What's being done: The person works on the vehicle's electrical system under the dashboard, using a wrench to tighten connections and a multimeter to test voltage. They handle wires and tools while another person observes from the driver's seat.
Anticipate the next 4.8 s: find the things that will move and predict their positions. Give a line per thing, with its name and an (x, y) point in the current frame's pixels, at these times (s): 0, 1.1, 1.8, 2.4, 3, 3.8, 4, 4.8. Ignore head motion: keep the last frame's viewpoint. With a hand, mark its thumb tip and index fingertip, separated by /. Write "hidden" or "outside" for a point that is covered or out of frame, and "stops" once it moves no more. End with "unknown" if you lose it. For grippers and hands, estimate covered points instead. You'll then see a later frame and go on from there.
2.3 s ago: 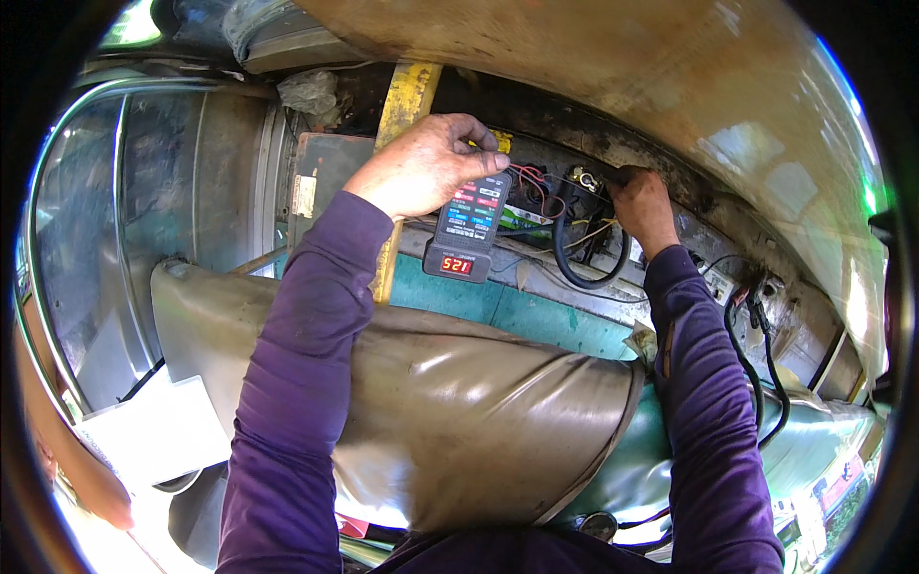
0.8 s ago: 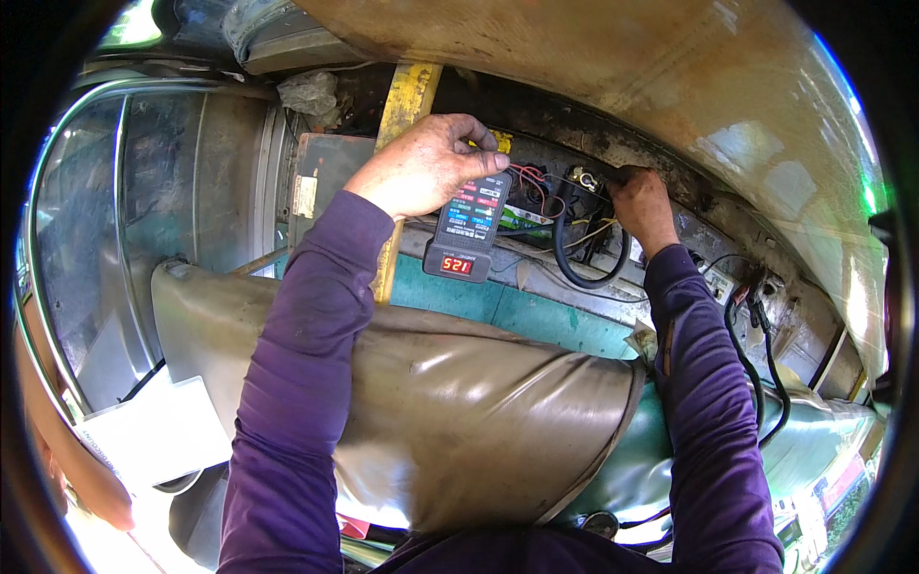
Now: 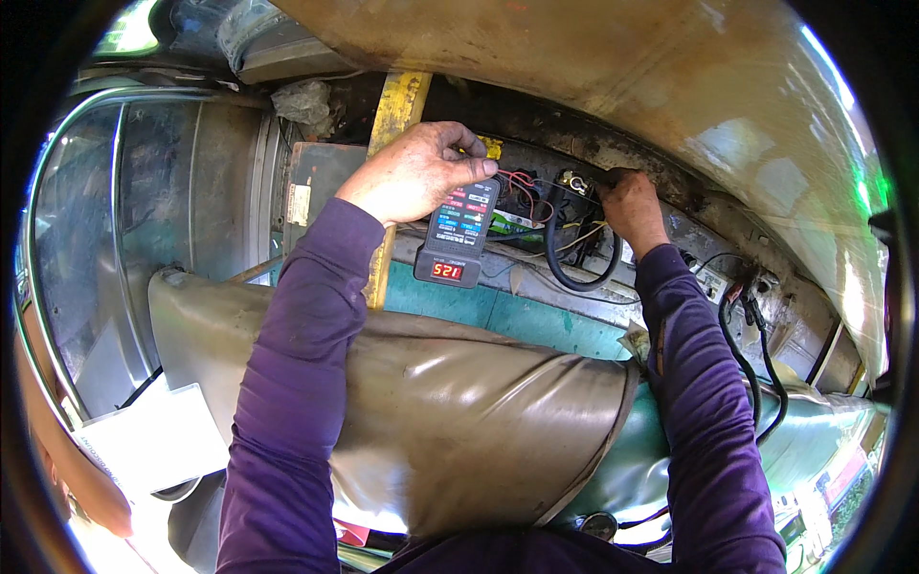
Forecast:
black digital battery tester with leads: (458, 230) (408, 218) (369, 213) (372, 160) (351, 226) (331, 262) (331, 255) (334, 243)
round chrome gauge with two thick black cables: (597, 527) (597, 527) (597, 527) (597, 527) (597, 527) (614, 509) (610, 508) (603, 502)
left hand: (492, 170)/(479, 164) (455, 126)/(455, 136) (418, 131)/(418, 132) (410, 88)/(417, 101) (310, 165)/(334, 161) (307, 200)/(335, 186) (302, 197)/(330, 189) (307, 190)/(322, 194)
right hand: (597, 186)/(605, 184) (576, 168)/(587, 172) (542, 194)/(543, 187) (778, 483)/(789, 454) (648, 556)/(657, 550) (635, 514)/(651, 497) (633, 513)/(649, 498) (628, 507)/(642, 496)

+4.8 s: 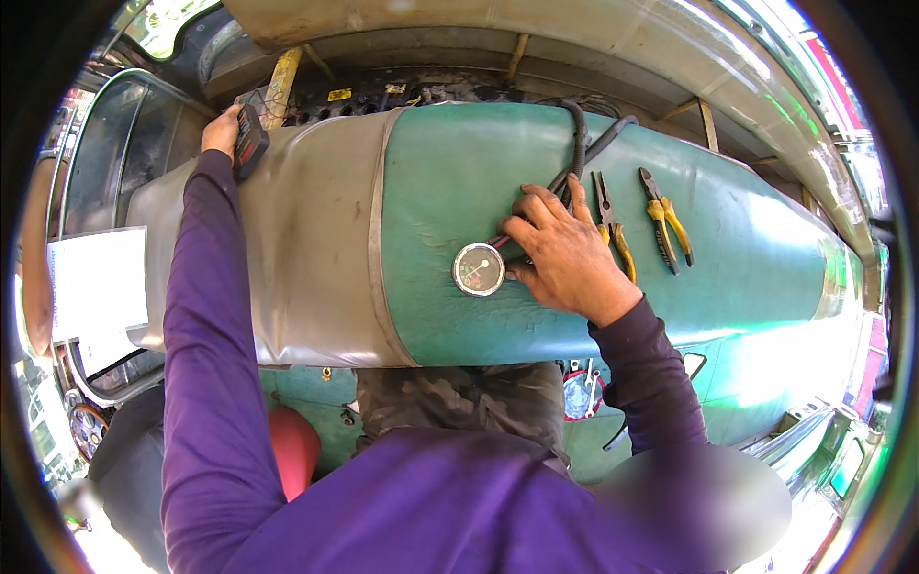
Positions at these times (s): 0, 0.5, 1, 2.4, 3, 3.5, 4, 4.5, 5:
black digital battery tester with leads: (250, 142) (247, 144) (254, 139) (298, 107) (297, 107) stops
round chrome gauge with two thick black cables: (478, 270) (476, 267) (464, 267) stops
left hand: (239, 103)/(246, 114) (235, 103)/(240, 116) (243, 104)/(245, 112) (269, 86)/(266, 96) (262, 84)/(265, 96) stops
right hand: (515, 269)/(508, 230) (511, 271)/(493, 236) (520, 261)/(483, 236) (513, 249)/(478, 229) stops

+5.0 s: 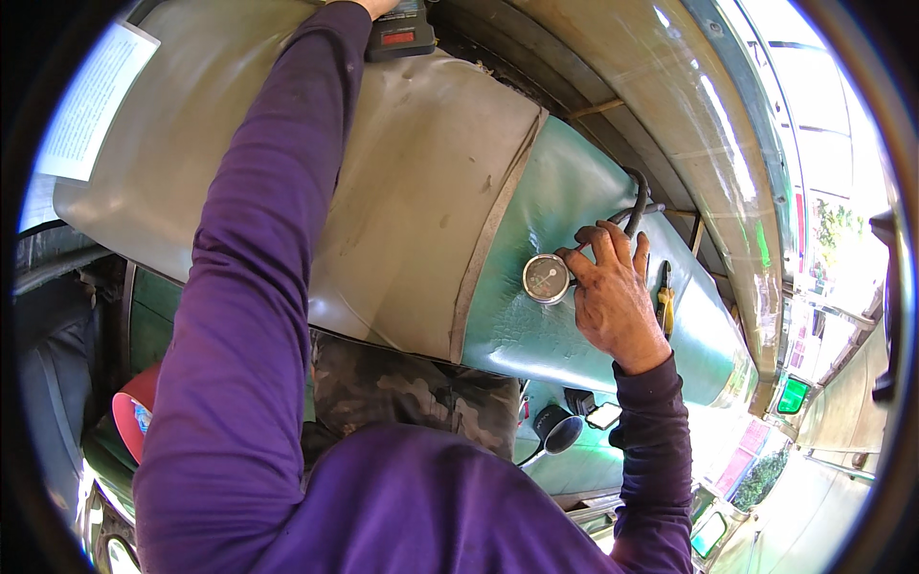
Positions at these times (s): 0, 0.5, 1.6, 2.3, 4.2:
black digital battery tester with leads: (401, 23) (400, 23) (402, 23) (379, 32) (384, 56)
round chrome gauge with two thick black cables: (546, 278) (545, 277) (546, 277) (548, 273) (548, 259)
left hand: outside outside outside outside (385, 10)/(377, 25)
right hand: (588, 287)/(566, 258) (587, 288)/(566, 257) (586, 286)/(566, 256) (584, 291)/(572, 259) (356, 63)/(365, 65)

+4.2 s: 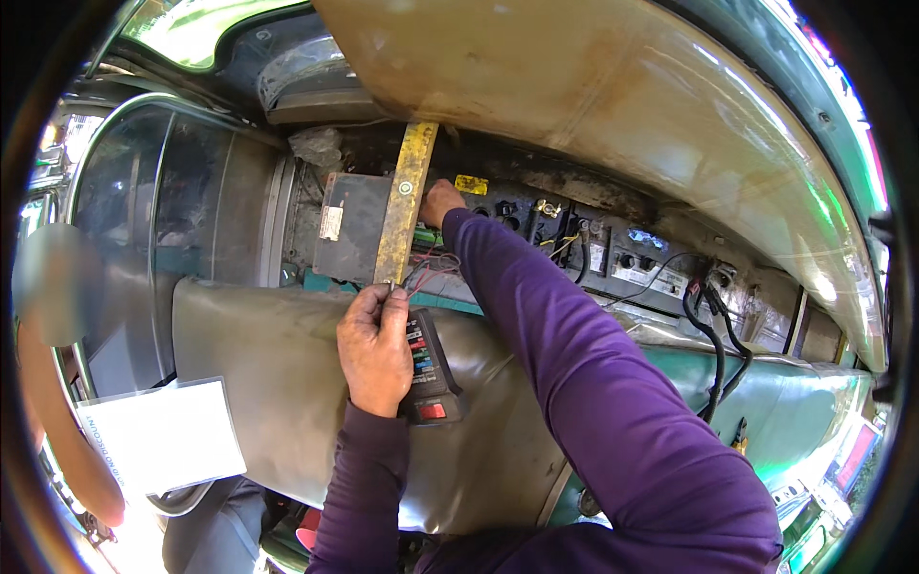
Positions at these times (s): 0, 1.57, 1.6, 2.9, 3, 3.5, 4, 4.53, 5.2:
black digital battery tester with leads: (427, 369) (448, 317) (448, 331) (397, 487) (391, 477) (390, 464) (391, 462) (391, 462) hidden
left hand: (398, 291)/(401, 300) (409, 274)/(404, 255) (392, 289)/(390, 265) (369, 459)/(374, 460) (374, 451)/(379, 459) (409, 450)/(397, 451) (395, 469)/(399, 474) (370, 535)/(356, 531) (684, 329)/(678, 300)
right hand: (411, 207)/(422, 200) (538, 202)/(525, 191) (541, 207)/(524, 197) (708, 515)/(720, 490) (704, 500)/(718, 477) (710, 472)/(722, 457) (708, 469)/(718, 455) (690, 481)/(711, 472) (775, 467)/(775, 457)

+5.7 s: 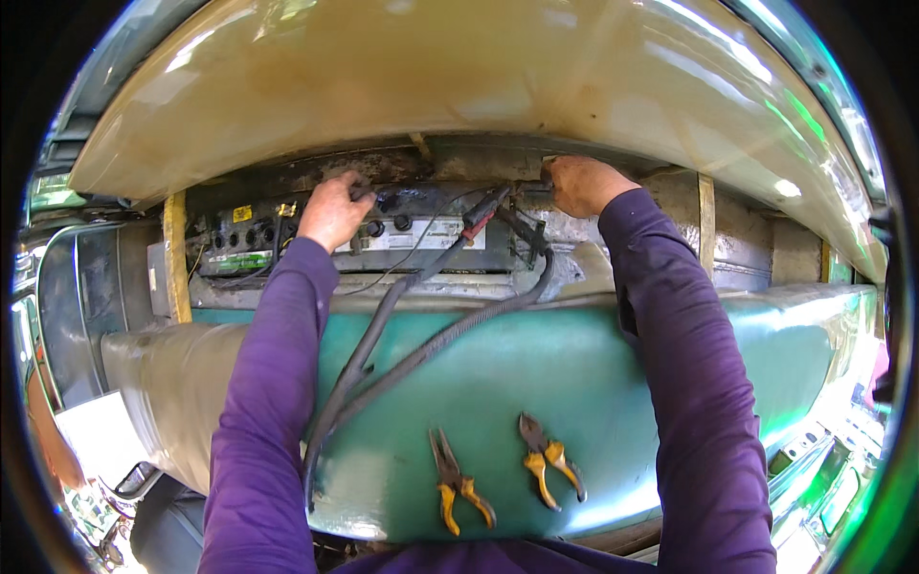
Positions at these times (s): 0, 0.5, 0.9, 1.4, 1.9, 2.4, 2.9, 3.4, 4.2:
left hand: (372, 195)/(358, 180) (381, 204)/(373, 198) (276, 169)/(280, 166) (266, 164)/(275, 162) (289, 153)/(313, 172) (434, 332)/(436, 316) (437, 337)/(440, 298) (446, 293)/(436, 256) (414, 327)/(406, 318)
right hand: (558, 194)/(557, 182) (533, 181)/(540, 174) (553, 176)/(554, 173) (600, 172)/(602, 166) (598, 173)/(599, 171) (595, 179)/(593, 174) (583, 186)/(584, 180) (586, 183)/(587, 180) (594, 181)/(589, 177)

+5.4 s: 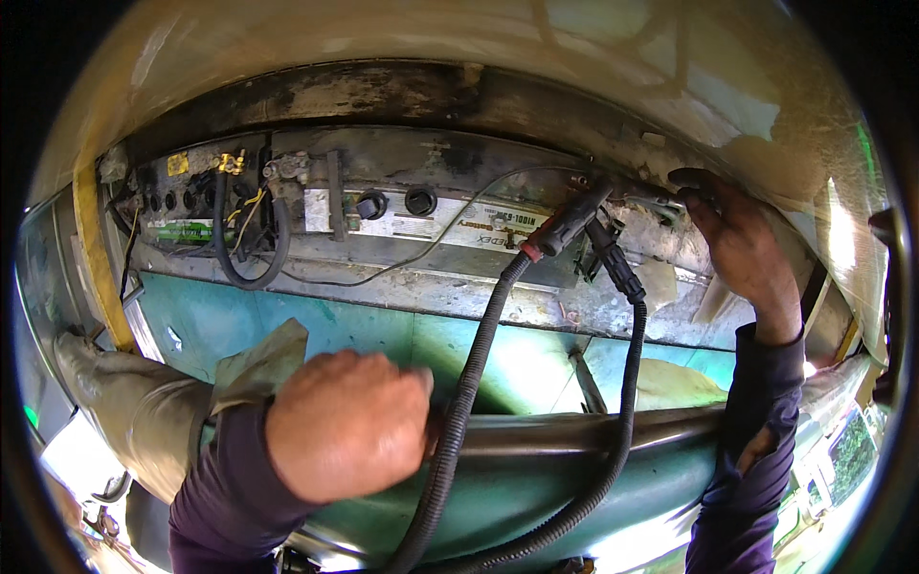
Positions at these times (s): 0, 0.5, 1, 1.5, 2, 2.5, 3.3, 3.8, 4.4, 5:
small metal washer: hidden hidden hidden hidden hidden (572, 170) (600, 164) (617, 159) hidden hidden
left hand: (416, 418)/(404, 397) (470, 230)/(470, 196) (465, 232)/(467, 199) (474, 241)/(472, 225) (604, 165)/(609, 164) (573, 168)/(570, 166) (585, 150)/(591, 154) (607, 177)/(604, 163) (571, 213)/(543, 226) (570, 197)/(544, 223)
right hand: (696, 199)/(685, 179) (652, 184)/(642, 158) (638, 174)/(635, 150) (646, 176)/(643, 152) (633, 200)/(611, 176) (622, 197)/(610, 180) (621, 191)/(621, 165) (628, 166)/(621, 149) (667, 147)/(665, 132) (618, 160)/(617, 153)

